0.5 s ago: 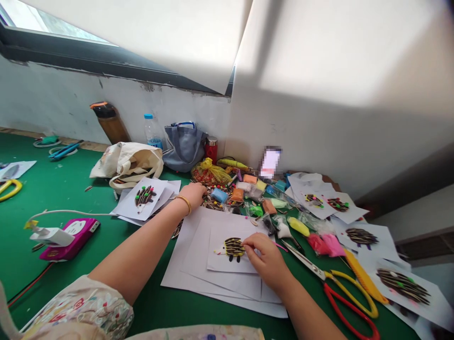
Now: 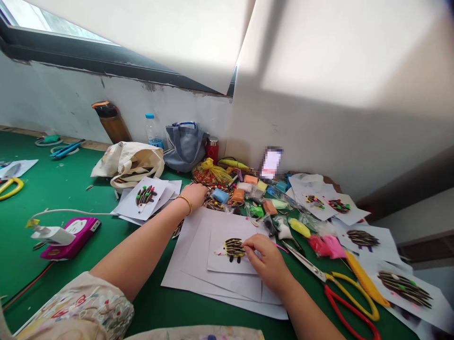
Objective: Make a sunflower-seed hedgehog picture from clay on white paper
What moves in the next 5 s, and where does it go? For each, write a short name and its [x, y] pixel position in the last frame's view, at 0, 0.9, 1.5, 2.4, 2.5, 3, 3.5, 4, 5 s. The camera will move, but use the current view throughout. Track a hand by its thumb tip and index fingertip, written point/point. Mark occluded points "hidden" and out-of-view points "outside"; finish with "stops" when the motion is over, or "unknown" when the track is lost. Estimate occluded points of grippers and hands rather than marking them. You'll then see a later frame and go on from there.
left hand: [205, 197]/[205, 197] [214, 210]/[208, 211] [194, 181]/[195, 180] [194, 182]/[194, 184] [195, 181]/[194, 183] [196, 190]/[197, 190] [214, 192]/[213, 194] [245, 246]/[243, 250] [234, 273]/[247, 265]
right hand: [247, 247]/[243, 250] [247, 248]/[243, 249] [247, 247]/[242, 251] [247, 247]/[243, 250] [247, 247]/[243, 251] [247, 247]/[243, 250] [251, 245]/[246, 243] [248, 249]/[246, 247] [252, 254]/[252, 257]

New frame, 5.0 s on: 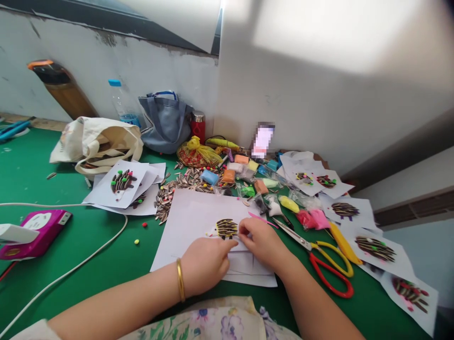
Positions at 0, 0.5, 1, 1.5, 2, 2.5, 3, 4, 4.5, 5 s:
left hand: [225, 254]/[237, 245] [224, 261]/[235, 238] [223, 259]/[234, 237] [223, 260]/[233, 237] [223, 258]/[234, 236] [222, 258]/[233, 237] [219, 255]/[231, 232] [228, 224]/[233, 231] [233, 233]/[227, 236] [217, 213]/[218, 219]
right hand: [243, 234]/[242, 237] [242, 234]/[242, 236] [242, 234]/[238, 238] [240, 234]/[236, 237] [239, 233]/[236, 235] [241, 232]/[241, 236] [242, 231]/[242, 236] [242, 226]/[240, 230] [233, 236]/[231, 237] [245, 228]/[244, 232]

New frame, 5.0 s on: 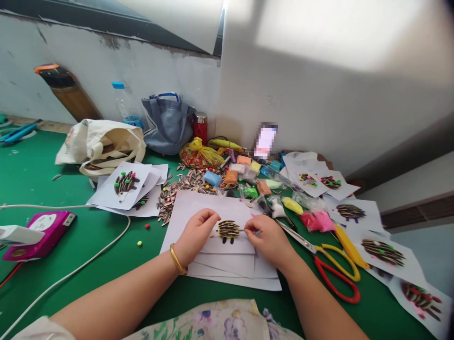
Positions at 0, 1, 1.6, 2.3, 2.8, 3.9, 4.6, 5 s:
left hand: [220, 215]/[221, 220] [222, 216]/[222, 223] [208, 205]/[217, 211] [209, 207]/[230, 211] [214, 205]/[216, 208] [216, 208]/[218, 211] stops
right hand: [248, 230]/[247, 234] [244, 230]/[244, 235] [246, 227]/[244, 230] [246, 227]/[241, 227] [248, 221]/[243, 222] [247, 229]/[245, 232] [242, 221]/[238, 224] [239, 222]/[236, 225]

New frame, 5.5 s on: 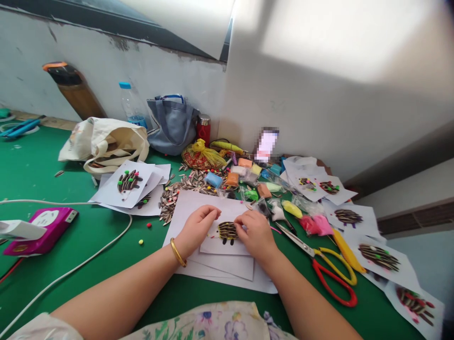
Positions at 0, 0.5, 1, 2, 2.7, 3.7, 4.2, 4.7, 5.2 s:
right hand: [237, 223]/[235, 226] [237, 223]/[234, 226] [242, 229]/[234, 226] [253, 222]/[245, 217] [248, 226]/[241, 225] stops

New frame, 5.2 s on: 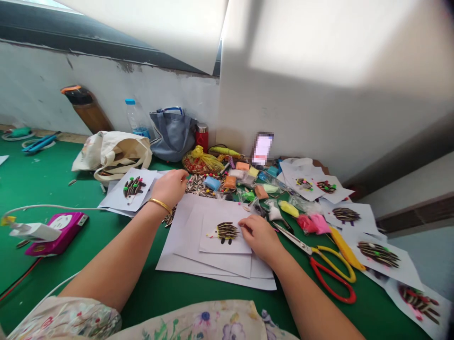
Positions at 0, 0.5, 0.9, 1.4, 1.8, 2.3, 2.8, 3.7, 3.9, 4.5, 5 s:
left hand: [186, 179]/[188, 176] [216, 222]/[224, 221] [223, 224]/[234, 218] [224, 224]/[234, 219] [223, 225]/[234, 220] [225, 225]/[234, 221] [224, 224]/[234, 220] [218, 257]/[229, 214] [218, 258]/[229, 214] [221, 264]/[230, 215] [221, 262]/[228, 216]
right hand: [244, 227]/[238, 226] [245, 227]/[238, 225] [245, 228]/[233, 221] [244, 229]/[231, 222] [242, 227]/[236, 223] [239, 225]/[237, 225] [241, 225]/[239, 226] [249, 236]/[244, 224] [251, 232]/[247, 224] [256, 224]/[246, 214] [253, 231]/[245, 221]

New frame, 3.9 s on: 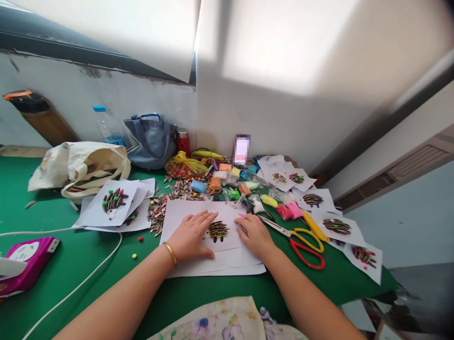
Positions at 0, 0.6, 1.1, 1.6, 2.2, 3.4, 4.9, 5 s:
small bag of green clay: [233, 195] [233, 195] [233, 195] [233, 195] [233, 194] [221, 223] [222, 232] [222, 231]
left hand: [213, 258]/[219, 214] [216, 262]/[219, 215] [216, 261]/[217, 217] [216, 259]/[217, 215] [209, 222]/[211, 210] [213, 224]/[215, 219] [215, 230]/[218, 230] [214, 227]/[217, 228]
right hand: [240, 228]/[235, 222] [243, 220]/[234, 212] [242, 227]/[234, 219] [243, 222]/[236, 215] [235, 197]/[231, 192] [219, 229]/[216, 223] [219, 224]/[222, 226] [221, 223]/[223, 225]

